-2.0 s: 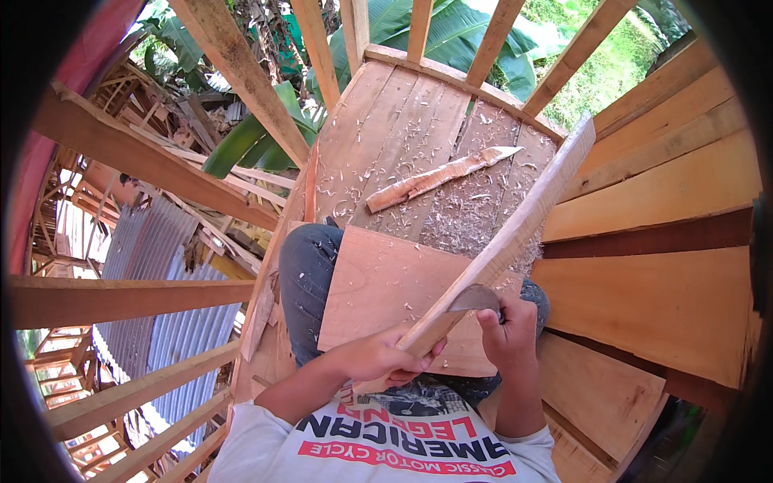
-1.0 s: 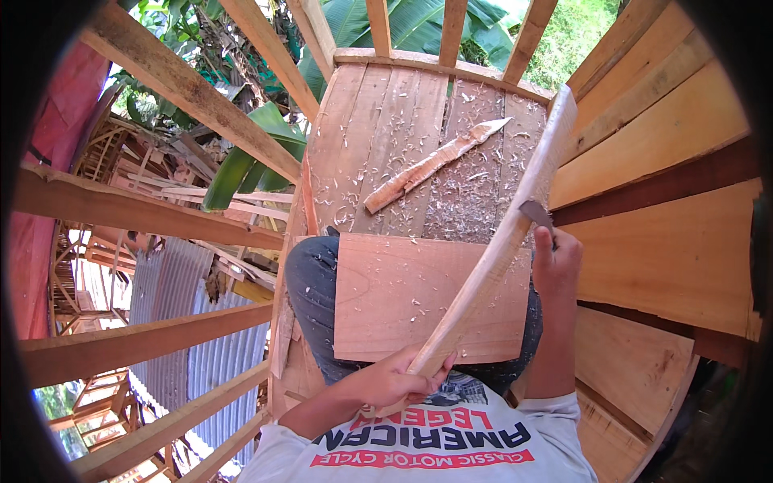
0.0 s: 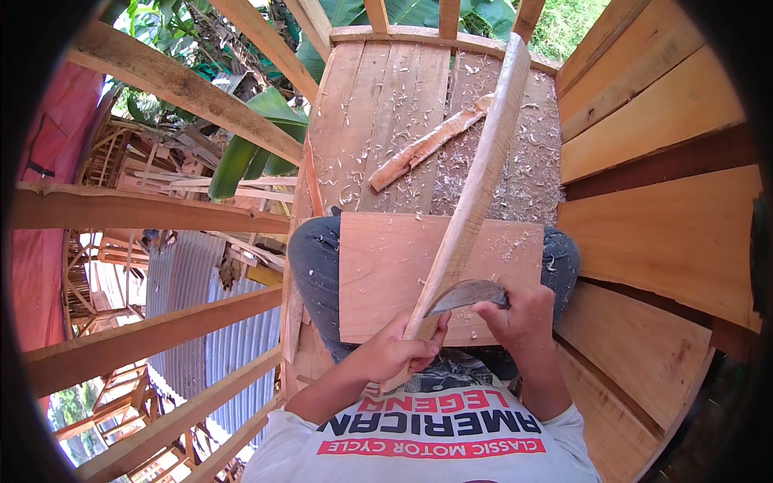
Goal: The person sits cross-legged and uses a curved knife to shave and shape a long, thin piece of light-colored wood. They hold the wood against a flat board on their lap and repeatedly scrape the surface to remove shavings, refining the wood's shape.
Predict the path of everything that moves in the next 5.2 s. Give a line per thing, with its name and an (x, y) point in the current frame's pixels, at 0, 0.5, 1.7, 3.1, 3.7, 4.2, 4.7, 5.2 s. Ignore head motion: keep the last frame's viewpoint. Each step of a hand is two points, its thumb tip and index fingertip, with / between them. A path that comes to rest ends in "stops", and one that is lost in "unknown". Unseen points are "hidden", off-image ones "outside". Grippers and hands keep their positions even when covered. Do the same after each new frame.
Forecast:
long light-colored wooden slat: (469, 217) (524, 259) (388, 189) (447, 276) (440, 256) (430, 289) (435, 305) (439, 305)
curved knife: (478, 292) (588, 193) (497, 267) (609, 213) (451, 284) (433, 315) (556, 233) (471, 295)
left hand: (437, 356)/(447, 331) (448, 385)/(459, 364) (430, 299)/(438, 275) (381, 312)/(362, 278) (399, 340)/(365, 321) (394, 372)/(365, 356) (395, 380)/(366, 362) (398, 381)/(371, 366)
right hand: (476, 297)/(512, 292) (574, 202)/(579, 239) (500, 273)/(500, 287) (596, 215)/(575, 239) (450, 297)/(480, 303) (436, 321)/(475, 324) (539, 245)/(562, 271) (465, 307)/(501, 316)

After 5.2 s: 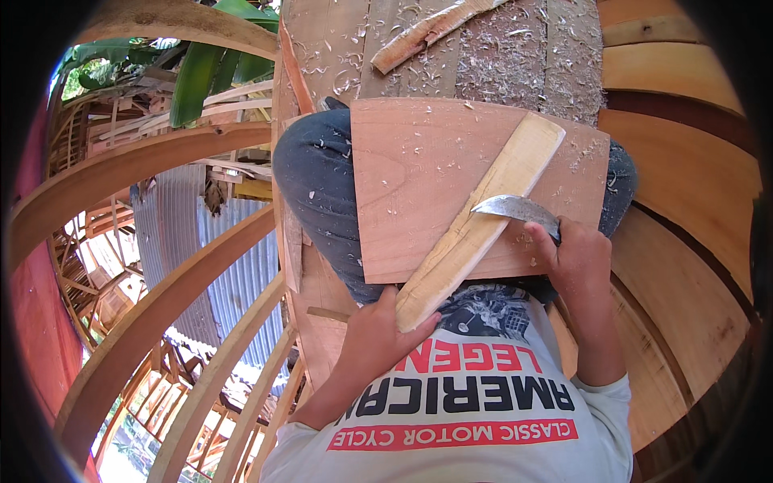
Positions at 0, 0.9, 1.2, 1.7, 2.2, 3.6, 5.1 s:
long light-colored wooden slat: (483, 220) (487, 217) (488, 216) (494, 214) (498, 216) (497, 227) (494, 220)
curved knife: (527, 211) (544, 187) (548, 186) (507, 236) (516, 247) (529, 230) (557, 193)
right hand: (523, 228)/(558, 239) (544, 206)/(577, 225) (533, 217)/(570, 233) (523, 232)/(564, 246) (506, 262)/(555, 261) (534, 238)/(572, 254) (546, 209)/(592, 224)

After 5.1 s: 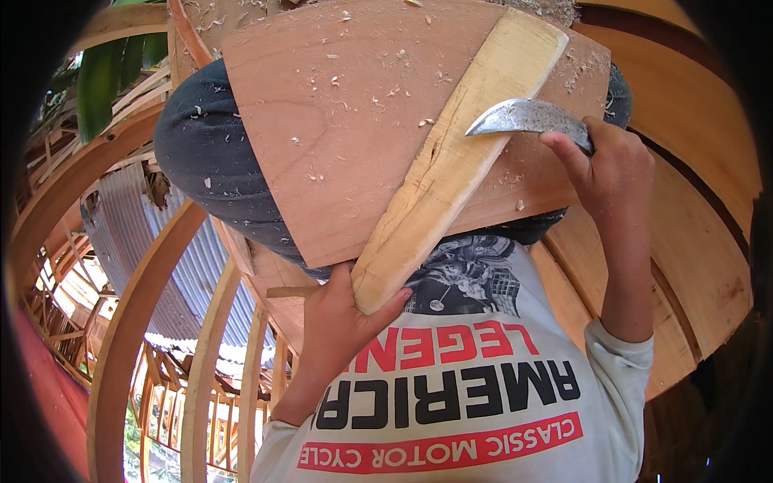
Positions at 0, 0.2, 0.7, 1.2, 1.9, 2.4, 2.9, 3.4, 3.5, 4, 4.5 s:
long light-colored wooden slat: (461, 155) (468, 153) (457, 153) (422, 152) (411, 32) (433, 66) (425, 2) (432, 39) (436, 28) (440, 39) (474, 49)
curved knife: (543, 117) (557, 111) (553, 96) (527, 86) (488, 134) hidden (569, 59) (522, 99) (531, 87) (584, 54) (572, 74)
left hand: (400, 296)/(363, 265) (413, 294)/(372, 263) (414, 293)/(375, 263) (399, 287)/(369, 261) (385, 257)/(340, 209) (415, 273)/(366, 221) (419, 250)/(365, 183) (414, 269)/(389, 250) (419, 277)/(390, 263) (423, 282)/(393, 273) (447, 278)/(418, 267)
right hand: (534, 139)/(589, 155) (547, 131)/(600, 147) (544, 113)/(596, 130) (547, 86)/(590, 105) (500, 171)/(531, 143) (671, 29)/(647, 60) (585, 80)/(602, 83) (539, 127)/(563, 108) (531, 134)/(566, 108) (584, 89)/(595, 96) (563, 102)/(611, 94)

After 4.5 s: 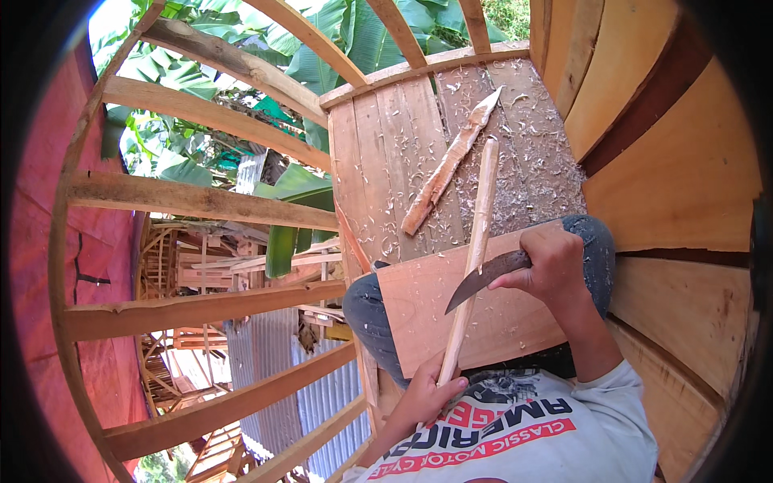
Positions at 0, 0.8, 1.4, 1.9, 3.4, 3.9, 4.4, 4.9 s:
long light-colored wooden slat: (472, 268) (474, 267) (504, 281) (508, 275) (501, 274) (501, 276) (459, 280) (453, 284)
curved knife: (495, 268) (498, 258) (522, 283) (523, 297) (531, 267) (512, 299) (486, 269) (474, 248)
left hand: (467, 381)/(454, 377) (461, 381)/(451, 379) (452, 391)/(445, 376) (464, 382)/(462, 367) (462, 384)/(457, 368) (459, 381)/(461, 362) (448, 371)/(448, 368) (445, 375)/(441, 375)
right hand: (486, 285)/(534, 260) (485, 275)/(537, 250) (524, 311)/(531, 306) (530, 316)/(543, 315) (530, 313)/(542, 312) (522, 334)/(531, 326) (505, 292)/(516, 293) (490, 270)/(512, 267)

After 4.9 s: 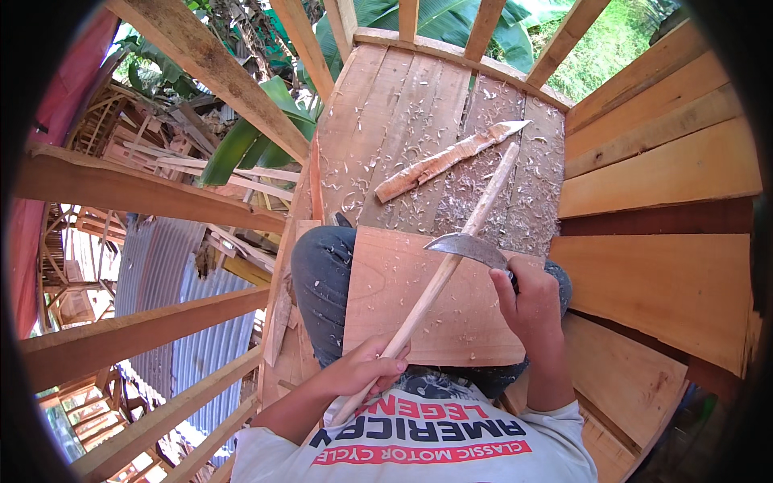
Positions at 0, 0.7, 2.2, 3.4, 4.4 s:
long light-colored wooden slat: (442, 275) (444, 281) (460, 278) (464, 275) (476, 295)
curved knife: (479, 250) (488, 245) (498, 241) (516, 258) (503, 305)
left hand: (405, 367)/(394, 365) (405, 374)/(392, 367) (424, 367)/(408, 358) (414, 368)/(396, 353) (396, 384)/(394, 361)
right hand: (489, 278)/(506, 284) (481, 277)/(507, 283) (504, 262)/(526, 273) (503, 312)/(506, 310) (511, 343)/(510, 344)

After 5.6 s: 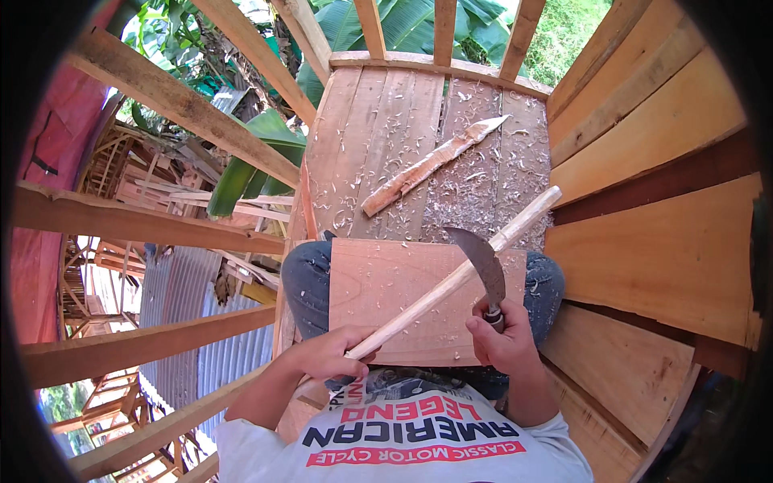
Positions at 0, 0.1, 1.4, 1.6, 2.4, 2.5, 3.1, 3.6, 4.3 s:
long light-colored wooden slat: (444, 287) (444, 286) (447, 277) (448, 273) (444, 275) (444, 275) (441, 268) (449, 274) (448, 278)
curved knife: (489, 268) (485, 269) (479, 277) (494, 256) (562, 234) (473, 292) (581, 237) (502, 267) (501, 274)
left hand: (368, 377)/(366, 358) (368, 377)/(364, 358) (361, 372)/(376, 335) (364, 368)/(377, 332) (362, 374)/(376, 337) (362, 374)/(377, 338) (362, 369)/(377, 333) (366, 369)/(379, 334) (364, 373)/(375, 339)
right hand: (475, 319)/(477, 318) (463, 324)/(467, 323) (476, 326)/(480, 328) (481, 314)/(483, 315) (530, 281)/(532, 284) (469, 343)/(475, 343) (526, 277)/(533, 284) (487, 311)/(498, 312) (487, 322)/(496, 316)

